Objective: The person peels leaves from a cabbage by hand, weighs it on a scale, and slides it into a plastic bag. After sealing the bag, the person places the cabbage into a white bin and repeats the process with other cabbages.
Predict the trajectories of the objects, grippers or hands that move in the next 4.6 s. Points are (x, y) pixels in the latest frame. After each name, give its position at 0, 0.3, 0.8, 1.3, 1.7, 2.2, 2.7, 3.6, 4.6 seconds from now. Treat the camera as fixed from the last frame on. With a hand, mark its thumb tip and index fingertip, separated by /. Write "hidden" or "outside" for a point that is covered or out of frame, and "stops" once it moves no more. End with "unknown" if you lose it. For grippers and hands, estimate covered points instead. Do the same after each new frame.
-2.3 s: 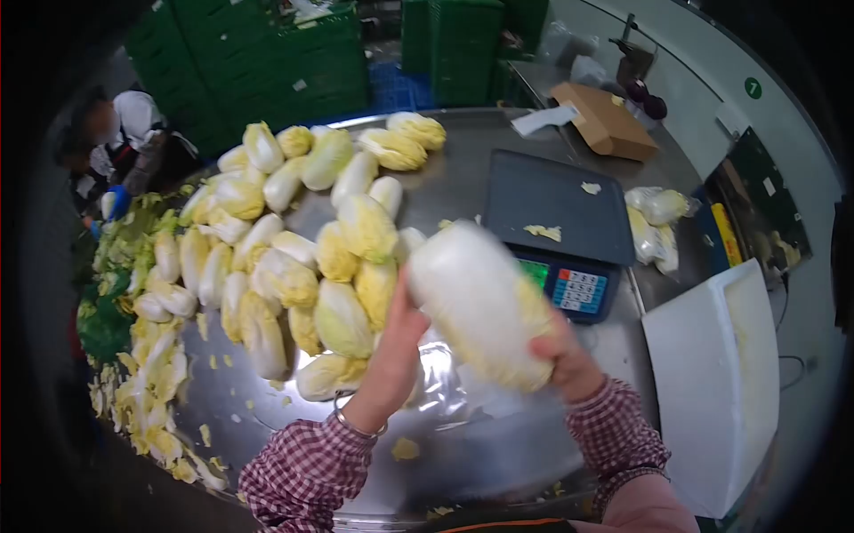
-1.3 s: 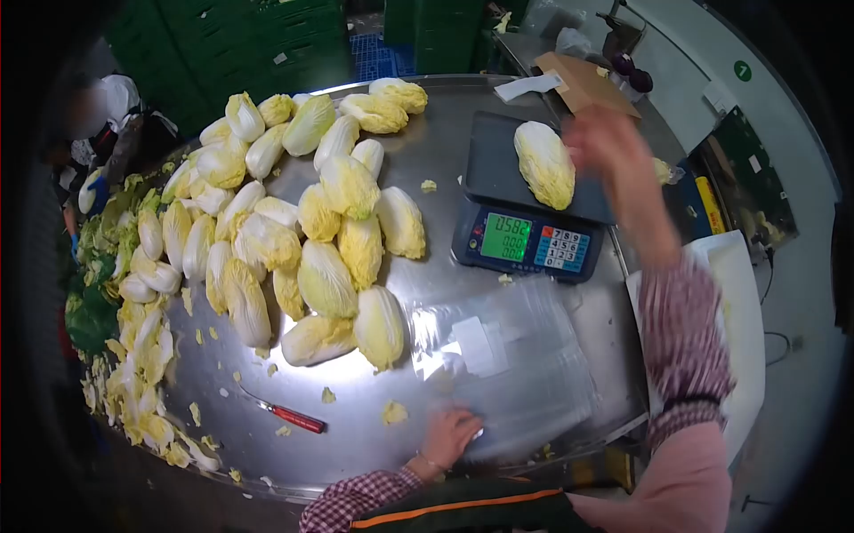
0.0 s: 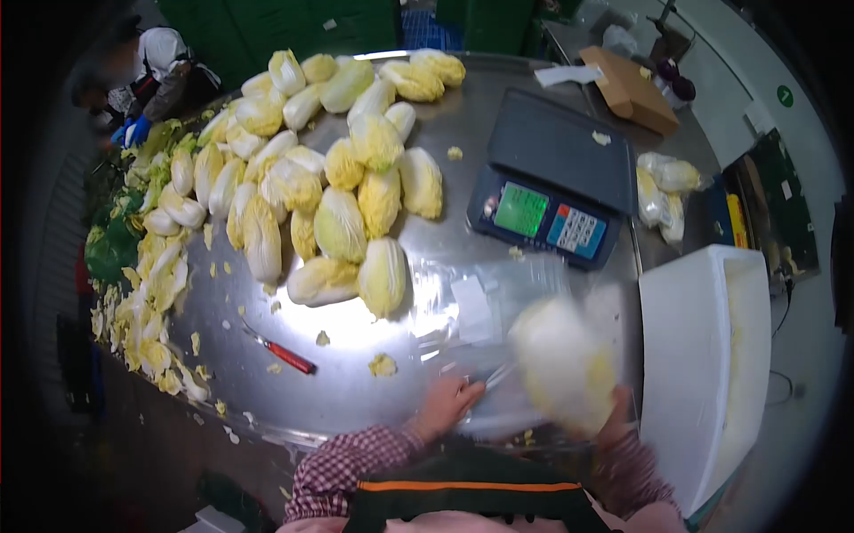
pale yellow napa cabbage: (563, 362) (514, 424) (530, 370) (469, 387) (517, 360) (516, 343) (563, 346) (463, 336) (463, 336)
clear plastic bag: (496, 340) (499, 354) (520, 361) (473, 366) (510, 328) (515, 329) (570, 328) (464, 335) (472, 352)
left hand: (475, 398)/(477, 388) (495, 406)/(505, 383) (500, 414)/(527, 410) (495, 435)/(521, 427) (473, 399)/(451, 361) (557, 435)/(573, 389) (516, 427)/(503, 382) (436, 405)/(434, 398) (429, 430)/(434, 432)
right hand: (619, 384)/(579, 370) (537, 454)/(518, 431) (569, 428)/(551, 395) (520, 394)/(482, 396) (560, 420)/(514, 389) (527, 423)/(524, 373) (577, 414)/(560, 367) (488, 394)/(481, 385) (633, 469)/(634, 464)

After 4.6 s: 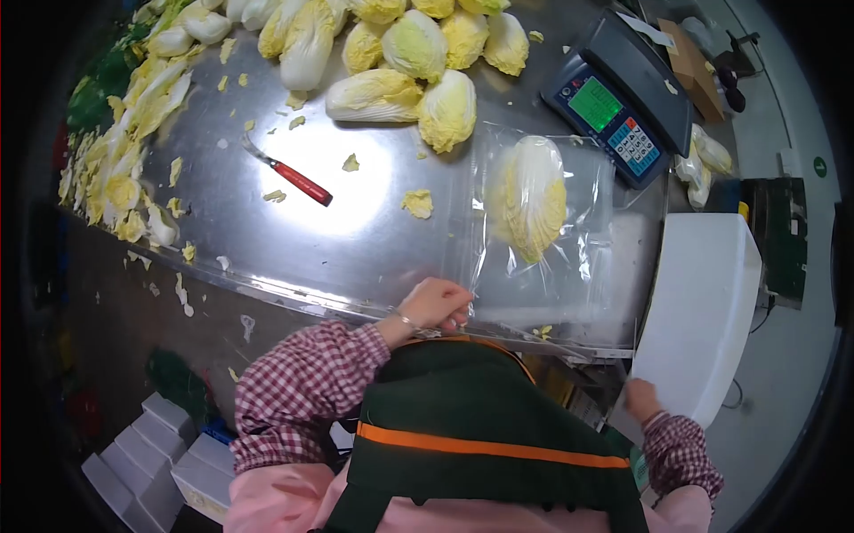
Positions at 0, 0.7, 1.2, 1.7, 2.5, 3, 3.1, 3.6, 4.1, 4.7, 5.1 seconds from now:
pale yellow napa cabbage: (530, 197) (564, 185) (446, 281) (429, 310) (755, 376) (719, 413) (712, 407) (692, 393) (725, 414) (684, 410) (679, 411)
clear plastic bag: (531, 213) (570, 200) (467, 275) (428, 310) (747, 380) (716, 413) (709, 407) (691, 393) (722, 415) (683, 410) (679, 411)
bagged cabbage with label: hidden hidden hidden hidden hidden (704, 360) (704, 360) (704, 360) (704, 360) (687, 352) (673, 343)
left hand: (465, 295)/(466, 299) (526, 176)/(535, 174) (353, 208)/(368, 232) (393, 322)/(398, 271) (551, 306)/(569, 278) (564, 277)/(589, 258) (584, 273)/(612, 258) (643, 279)/(666, 267) (735, 374)/(736, 354) (692, 360)/(693, 347) (705, 311)/(708, 286)
right hand: (627, 397)/(627, 393) (663, 232)/(667, 224) (607, 215)/(596, 233) (468, 319)/(467, 300) (761, 405)/(765, 376) (732, 426)/(727, 415) (727, 416)/(721, 407) (705, 410)/(705, 403) (734, 427)/(733, 419) (708, 421)/(701, 433) (717, 375)/(721, 366)

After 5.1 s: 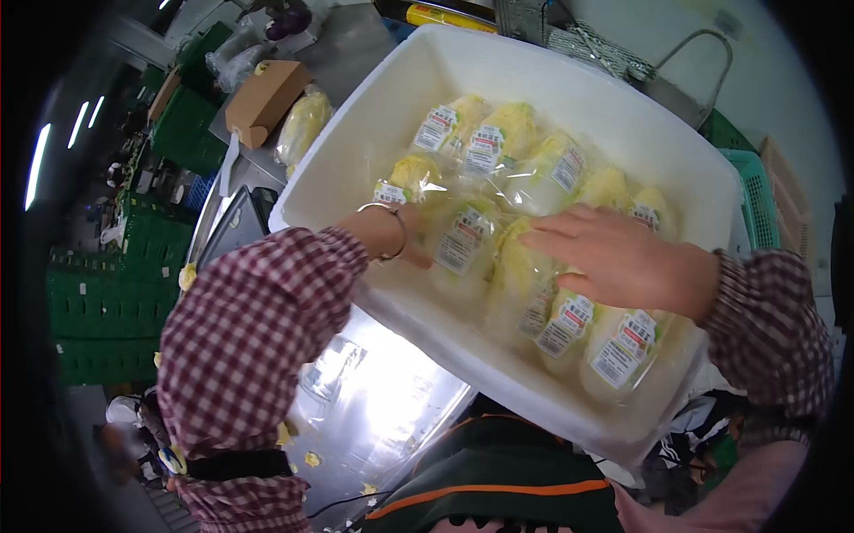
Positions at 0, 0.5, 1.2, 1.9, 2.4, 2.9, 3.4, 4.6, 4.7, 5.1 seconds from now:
pale yellow napa cabbage: (624, 344) (624, 344) (623, 328) (622, 324) (597, 325) (597, 325) (597, 325) (597, 325) (610, 317) (606, 323)
clear plastic bag: (624, 346) (624, 346) (623, 332) (622, 329) (601, 332) stops
bagged cabbage with label: (406, 187) (404, 194) (400, 202) (400, 202) (400, 202) (392, 203) (397, 209) (388, 193) stops
bagged cabbage with label: (520, 282) (520, 282) (515, 276) (512, 249) (495, 280) (495, 280) (495, 280) (484, 239) stops
left hand: (426, 271)/(412, 225) (380, 235)/(375, 229) (475, 305)/(459, 312) (535, 319)/(505, 302) (346, 193)/(340, 196) (368, 243)/(339, 223) (340, 219)/(342, 213) (505, 326)/(473, 302) (505, 330)/(489, 307) (479, 303)/(464, 266)
right hand: (567, 271)/(546, 254) (543, 268)/(538, 265) (661, 337)/(646, 298) (655, 360)/(655, 350) (649, 256)/(643, 239) (432, 210)/(407, 196) (389, 159)/(396, 154) (641, 297)/(613, 252) (668, 317)/(642, 271) (651, 289)/(644, 245)

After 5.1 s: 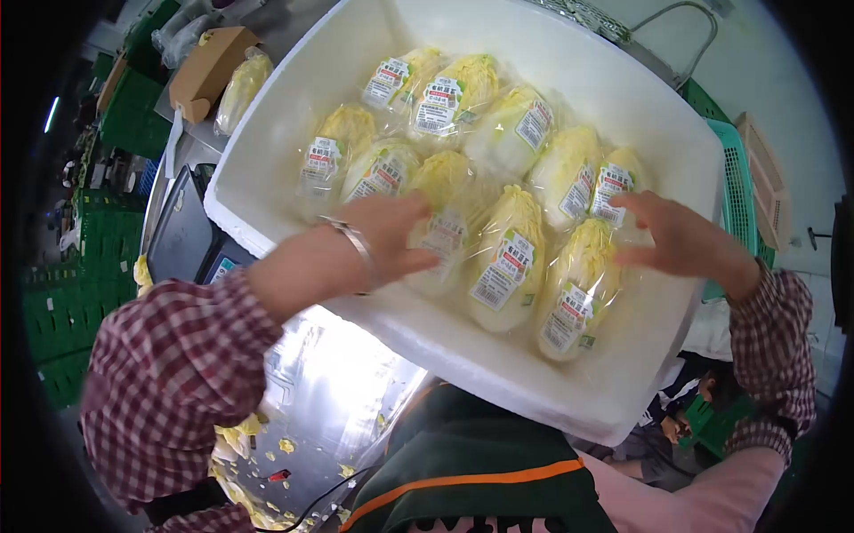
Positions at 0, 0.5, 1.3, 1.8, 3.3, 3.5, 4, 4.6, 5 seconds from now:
greenish-yellow napa cabbage: hidden hidden (205, 421) (205, 421) (170, 386) (162, 261) (170, 243) (170, 243) (174, 230)
slender napa cabbage: hidden hidden (213, 448) (213, 448) (213, 448) (207, 443) (237, 463) (219, 455) (222, 462)
left hand: (432, 275)/(415, 233) (466, 299)/(466, 249) (276, 416)/(281, 410) (302, 461)/(303, 454) (224, 471)/(203, 458) (221, 448)/(206, 459) (226, 468)/(231, 460) (205, 459)/(207, 457) (177, 388)/(151, 390)
right hand: (627, 257)/(618, 209) (621, 268)/(601, 217) (634, 312)/(636, 314) unknown

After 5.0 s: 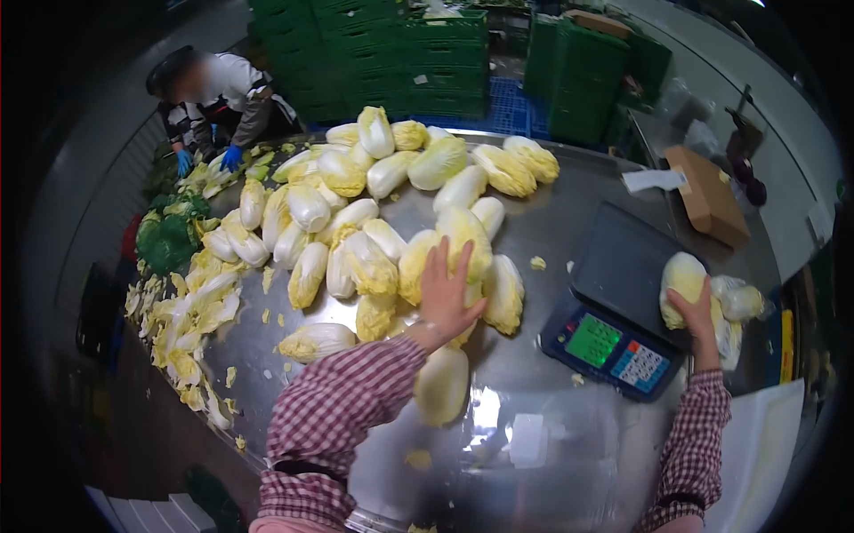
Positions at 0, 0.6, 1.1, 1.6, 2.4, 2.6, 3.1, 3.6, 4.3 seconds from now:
greenish-yellow napa cabbage: (683, 289) (500, 262) (460, 232) stops
large green-tipped napa cabbage: (463, 240) (396, 272) (442, 339) (404, 335) (408, 345) stops
plump white napa cabbage: (308, 207) (308, 207) (308, 207) (300, 203) (603, 250) (645, 265) (644, 277) (658, 277) outside
white and yellow napa cabbage: (246, 244) (246, 244) (246, 244) (246, 244) (245, 241) (243, 244) (319, 273) (315, 287) (315, 287)
left hand: (483, 298)/(470, 242) (328, 298)/(359, 288) (334, 300)/(310, 265) (320, 215)/(302, 196) (254, 244)/(232, 253) (257, 244)/(254, 256) (313, 292)/(301, 273) (347, 417)/(336, 385) outside
right hand: (673, 293)/(706, 272) (513, 271)/(524, 249) (422, 341)/(445, 301) (378, 324)/(413, 297) (605, 259)/(626, 235) (639, 289)/(668, 248) (730, 357)/(734, 349) (646, 294)/(677, 268) outside/(625, 499)

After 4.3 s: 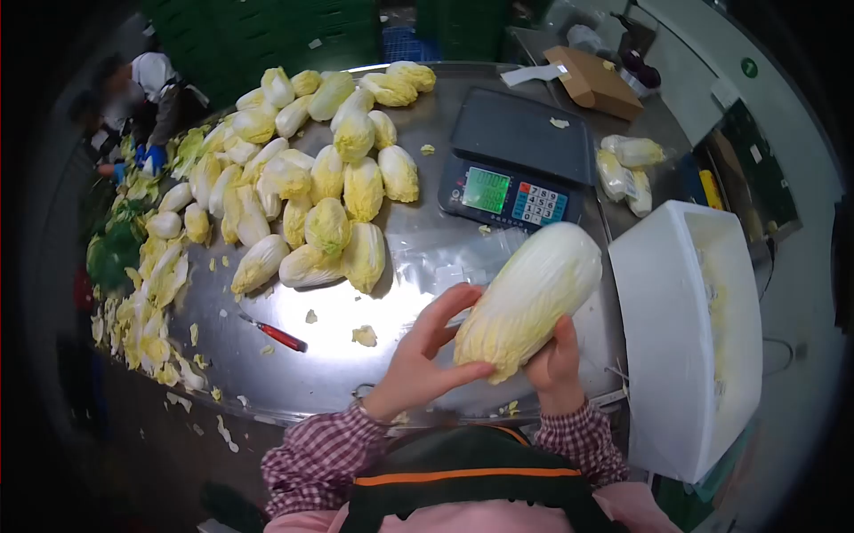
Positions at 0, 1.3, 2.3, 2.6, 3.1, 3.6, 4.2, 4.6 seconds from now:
plump white napa cabbage: (530, 300) (376, 352) (340, 323) (368, 317) (422, 287) (414, 292) (420, 294) (514, 230)
left hand: (492, 371)/(476, 288) (266, 343)/(242, 303) (285, 328)/(307, 299) (335, 350)/(297, 293) (378, 357)/(364, 333) (382, 367)/(360, 332) (377, 378)/(365, 369) (253, 345)/(246, 333)
right hand: (565, 316)/(538, 274) (374, 385)/(376, 315) (356, 387)/(372, 311) (395, 323)/(375, 300) (431, 331)/(445, 272) (430, 345)/(443, 269) (460, 312)/(449, 266) (531, 210)/(510, 205)

